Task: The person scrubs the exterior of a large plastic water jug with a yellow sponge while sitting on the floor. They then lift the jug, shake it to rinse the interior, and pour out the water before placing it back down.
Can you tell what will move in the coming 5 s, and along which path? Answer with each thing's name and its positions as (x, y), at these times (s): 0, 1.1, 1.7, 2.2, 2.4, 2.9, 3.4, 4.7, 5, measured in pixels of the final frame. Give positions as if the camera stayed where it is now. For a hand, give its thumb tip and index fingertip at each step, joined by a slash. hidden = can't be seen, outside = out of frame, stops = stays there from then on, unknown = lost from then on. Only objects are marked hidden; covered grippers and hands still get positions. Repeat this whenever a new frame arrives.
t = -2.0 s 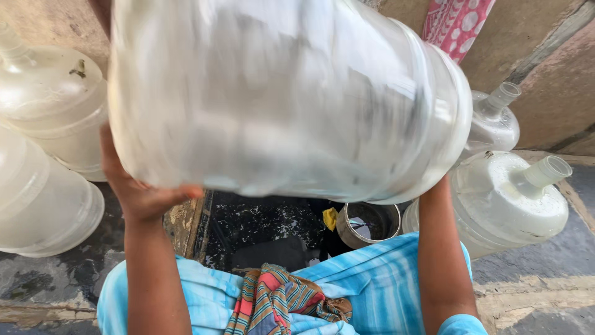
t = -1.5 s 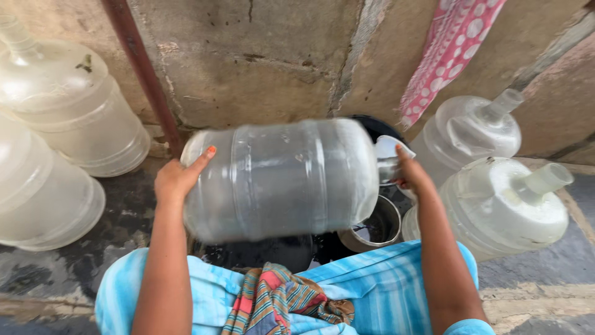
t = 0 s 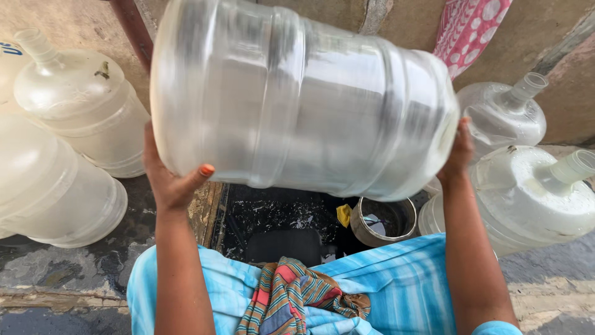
large clear plastic water jug: (299, 100) (294, 102) (285, 107) (295, 144) (294, 180) (329, 131) (301, 171) (279, 98) (295, 107)
left hand: (210, 170)/(173, 119) (208, 167)/(166, 117) (167, 150)/(159, 121) (214, 147)/(199, 139) (222, 149)/(202, 159) (214, 206)/(168, 134) (233, 145)/(205, 156) (142, 185)/(129, 121) (203, 174)/(161, 123)
right hand: (465, 121)/(443, 111) (463, 125)/(438, 121) (454, 128)/(444, 122) (442, 130)/(423, 144) (409, 144)/(406, 168) (487, 133)/(461, 121) (419, 145)/(420, 172) (478, 123)/(463, 106) (488, 125)/(460, 122)

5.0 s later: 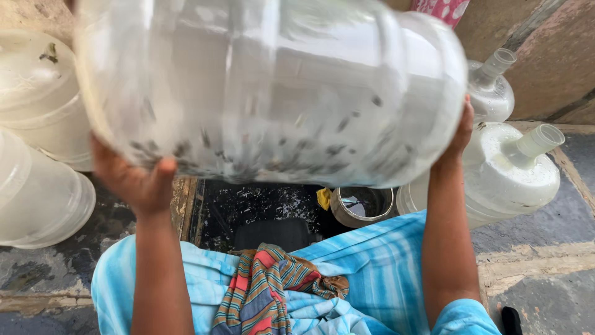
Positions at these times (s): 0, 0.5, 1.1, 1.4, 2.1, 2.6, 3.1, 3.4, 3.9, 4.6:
large clear plastic water jug: (270, 88) (267, 137) (272, 103) (278, 157) (270, 121) (261, 78) (271, 136) (260, 146) (269, 87) (276, 86)
left hand: (168, 161)/(118, 107) (182, 139)/(161, 128) (187, 124)/(157, 106) (203, 137)/(178, 141) (182, 121)/(159, 114) (121, 137)/(106, 99) (183, 127)/(165, 117) (177, 135)/(160, 136) (171, 162)/(118, 107) (143, 165)/(95, 96)
right hand: (466, 103)/(439, 102) (410, 116)/(402, 129) (419, 112)/(408, 120) (396, 128)/(393, 139) (415, 111)/(393, 125) (457, 98)/(429, 90) (419, 111)/(396, 141) (392, 114)/(384, 134) (440, 99)/(417, 93) (487, 100)/(456, 100)

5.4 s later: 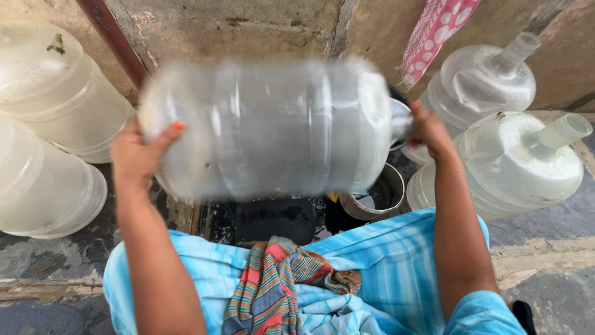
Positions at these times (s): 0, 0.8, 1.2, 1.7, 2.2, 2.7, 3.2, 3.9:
large clear plastic water jug: (268, 128) (279, 171) (264, 75) (270, 152) (256, 66) (283, 162) (292, 83) (267, 107)
left hand: (179, 126)/(164, 117) (210, 136)/(182, 163) (143, 164)/(79, 102) (187, 129)/(167, 135) (108, 170)/(75, 123) (205, 129)/(178, 138) (168, 182)/(90, 108) (167, 138)/(146, 112)
right hand: (415, 102)/(407, 120) (384, 134)/(389, 148) (483, 89)/(461, 79) (398, 120)/(393, 143) (476, 93)/(457, 79) (401, 119)/(397, 136) (490, 89)/(459, 88) (434, 96)/(416, 112)

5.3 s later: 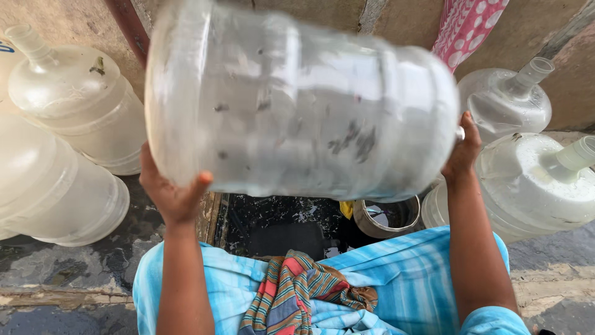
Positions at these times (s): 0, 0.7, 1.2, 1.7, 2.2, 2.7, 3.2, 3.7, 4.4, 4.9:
large clear plastic water jug: (299, 104) (299, 93) (293, 175) (311, 73) (292, 179) (318, 90) (298, 177) (309, 90) (294, 83) (289, 119)
left hand: (208, 176)/(170, 132) (191, 202)/(134, 121) (229, 141)/(201, 153) (208, 158)/(140, 89) (227, 144)/(196, 164) (220, 182)/(147, 111) (225, 139)/(205, 156) (202, 169)/(164, 108) (161, 131)/(152, 99) (207, 124)/(182, 118)
right hand: (464, 118)/(450, 113) (510, 113)/(467, 117) (406, 139)/(408, 173) (492, 117)/(476, 96) (405, 145)/(409, 164) (493, 114)/(460, 107) (416, 138)/(413, 167) (497, 114)/(479, 95) (484, 112)/(466, 102) (430, 123)/(415, 135)

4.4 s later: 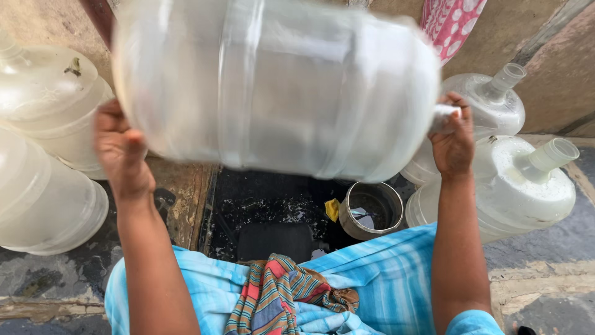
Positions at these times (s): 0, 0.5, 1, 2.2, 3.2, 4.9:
large clear plastic water jug: (277, 86) (275, 122) (283, 89) (295, 97) (297, 100) (253, 87)
left hand: (138, 134)/(130, 102) (189, 127)/(165, 121) (156, 141)/(140, 104) (193, 163)/(142, 110) (204, 171)/(157, 109) (156, 147)/(77, 81)
right hand: (463, 113)/(447, 104) (414, 125)/(400, 137) (466, 116)/(448, 111) (477, 117)/(459, 94) (471, 121)/(450, 101) (431, 125)/(412, 120)

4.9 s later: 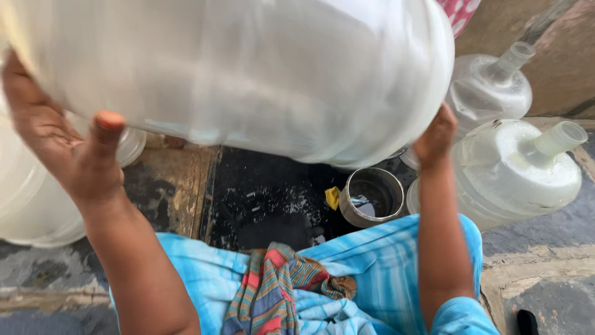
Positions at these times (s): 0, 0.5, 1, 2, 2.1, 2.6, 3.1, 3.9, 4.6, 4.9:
large clear plastic water jug: (242, 65) (342, 80) (384, 47) (415, 82) (409, 91) (417, 121) (433, 98) (420, 52) (398, 93) (394, 95)
right hand: (432, 106)/(413, 101) (351, 110)/(336, 105) (329, 105)/(315, 97) (397, 147)/(388, 137) (398, 152)/(389, 142) (398, 164)/(391, 155) (414, 156)/(404, 144) (413, 128)/(402, 116) (392, 150)/(384, 141) (387, 161)/(381, 155)

